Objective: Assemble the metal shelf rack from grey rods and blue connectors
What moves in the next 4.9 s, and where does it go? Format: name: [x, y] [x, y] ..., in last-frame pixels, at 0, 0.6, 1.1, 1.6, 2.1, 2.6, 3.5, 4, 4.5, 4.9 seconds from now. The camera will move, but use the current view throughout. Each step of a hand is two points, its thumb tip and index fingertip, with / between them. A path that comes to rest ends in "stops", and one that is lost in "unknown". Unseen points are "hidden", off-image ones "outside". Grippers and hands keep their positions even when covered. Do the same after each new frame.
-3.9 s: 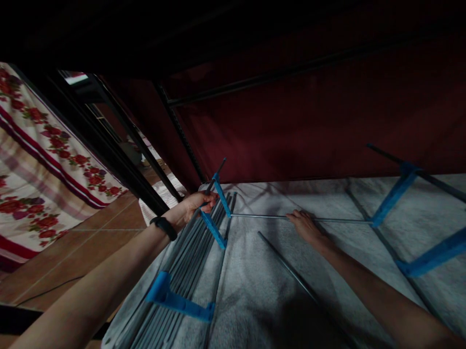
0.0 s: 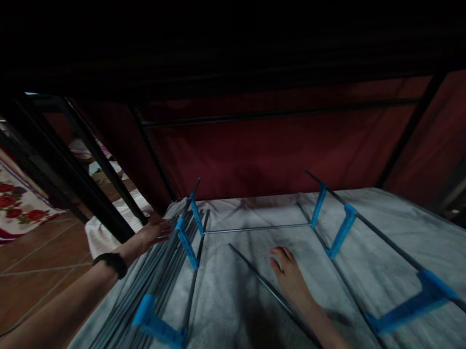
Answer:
rack side frame with blue connectors: [177, 281] [177, 281] [177, 281] [176, 299] [172, 301] [157, 306] [182, 254] stops
grey metal rod: [275, 294] [290, 307] [288, 309] [288, 309] [287, 289] [278, 272] [256, 257] [257, 257] [250, 259] [248, 259]
left hand: [169, 222]/[169, 223] outside unknown
right hand: [272, 261]/[268, 255] outside/[310, 334] [306, 341]/[298, 335] [303, 334]/[293, 330] [301, 308]/[291, 300] [294, 287]/[286, 284] [287, 260]/[280, 258] [287, 260]/[280, 257] [301, 278]/[292, 268] [341, 287]/[340, 273]

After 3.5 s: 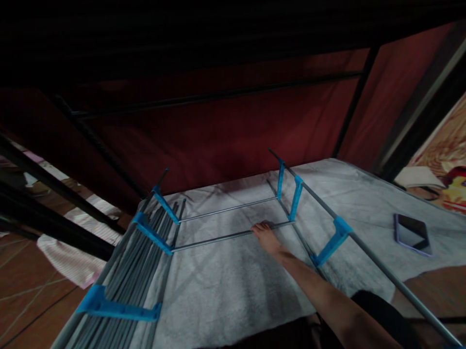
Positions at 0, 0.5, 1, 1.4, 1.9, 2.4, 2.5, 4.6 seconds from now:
rack side frame with blue connectors: [330, 244] [330, 244] [330, 244] [330, 244] [338, 242] [337, 243] [337, 243] [317, 216]
grey metal rod: [233, 236] [234, 235] [229, 237] [227, 238] [225, 237] [224, 237] [224, 238] [243, 233]
right hand: [255, 233]/[250, 232] [256, 232]/[250, 231] [267, 244]/[260, 238] [297, 243]/[298, 233] [301, 234]/[297, 220] [300, 229]/[296, 216] [299, 230]/[296, 216] [291, 222]/[294, 219]

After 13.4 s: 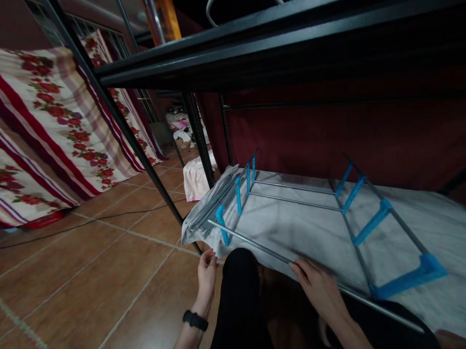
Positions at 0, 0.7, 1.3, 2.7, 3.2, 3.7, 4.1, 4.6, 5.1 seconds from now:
grey metal rod: [299, 267] [293, 280] [294, 279] [281, 261] [278, 258] [282, 261] [274, 257] [270, 255] [269, 257]
left hand: [216, 256]/[213, 252] [227, 247]/[227, 246] [229, 247]/[229, 248] [263, 252]/[264, 248] [366, 297]/[367, 294] [372, 294]/[370, 289] [366, 290]/[368, 291] stops
right hand: [293, 268]/[292, 271] [298, 288]/[295, 282] [297, 285]/[294, 278] [291, 268]/[290, 268] [310, 254]/[312, 249] [343, 307]/[334, 295] [383, 289]/[380, 282] [388, 296]/[378, 292] [388, 298]/[378, 295]

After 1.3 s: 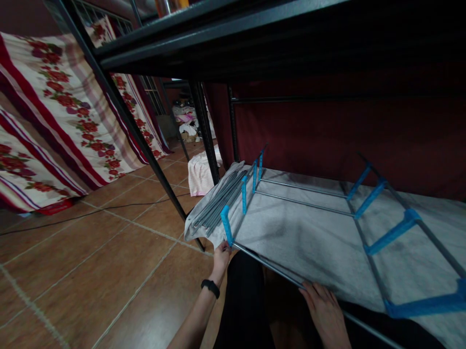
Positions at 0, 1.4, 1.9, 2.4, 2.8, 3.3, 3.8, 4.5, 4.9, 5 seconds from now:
grey metal rod: [300, 286] [287, 266] [284, 262] [288, 266] [280, 261] [275, 258] [274, 260] [282, 261] [292, 264] [292, 264]
left hand: [233, 248]/[232, 249] [270, 257]/[271, 253] [383, 315]/[383, 311] [390, 312]/[386, 305] [382, 306]/[383, 308] [386, 306]/[387, 306] [385, 305]/[385, 306] [369, 298]/[376, 289] [217, 254]/[208, 244] [220, 249]/[213, 239]
right hand: [306, 295]/[302, 287] [299, 276]/[297, 275] [321, 263]/[323, 257] [357, 325]/[348, 311] [404, 309]/[400, 300] [408, 316]/[396, 310] [408, 318]/[396, 314] [395, 302]/[387, 302] [389, 299]/[382, 294] [391, 298]/[383, 294]

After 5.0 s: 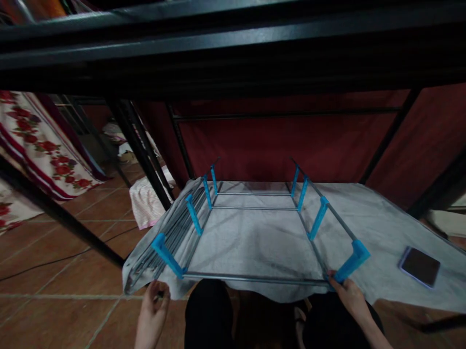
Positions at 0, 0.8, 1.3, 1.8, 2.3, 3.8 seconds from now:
rack side frame with blue connectors: [194, 216] [203, 212] stops
grey metal rod: [255, 278] [266, 268] [261, 270] [260, 268] [260, 267] [266, 269]
left hand: [167, 296]/[159, 285] [197, 265]/[195, 266] [197, 267]/[195, 267] [196, 266]/[194, 272] stops
right hand: [331, 279]/[327, 277] [336, 263]/[335, 264] [333, 266]/[333, 270] [333, 266]/[334, 275] [333, 266]/[338, 277] [334, 267]/[340, 283]

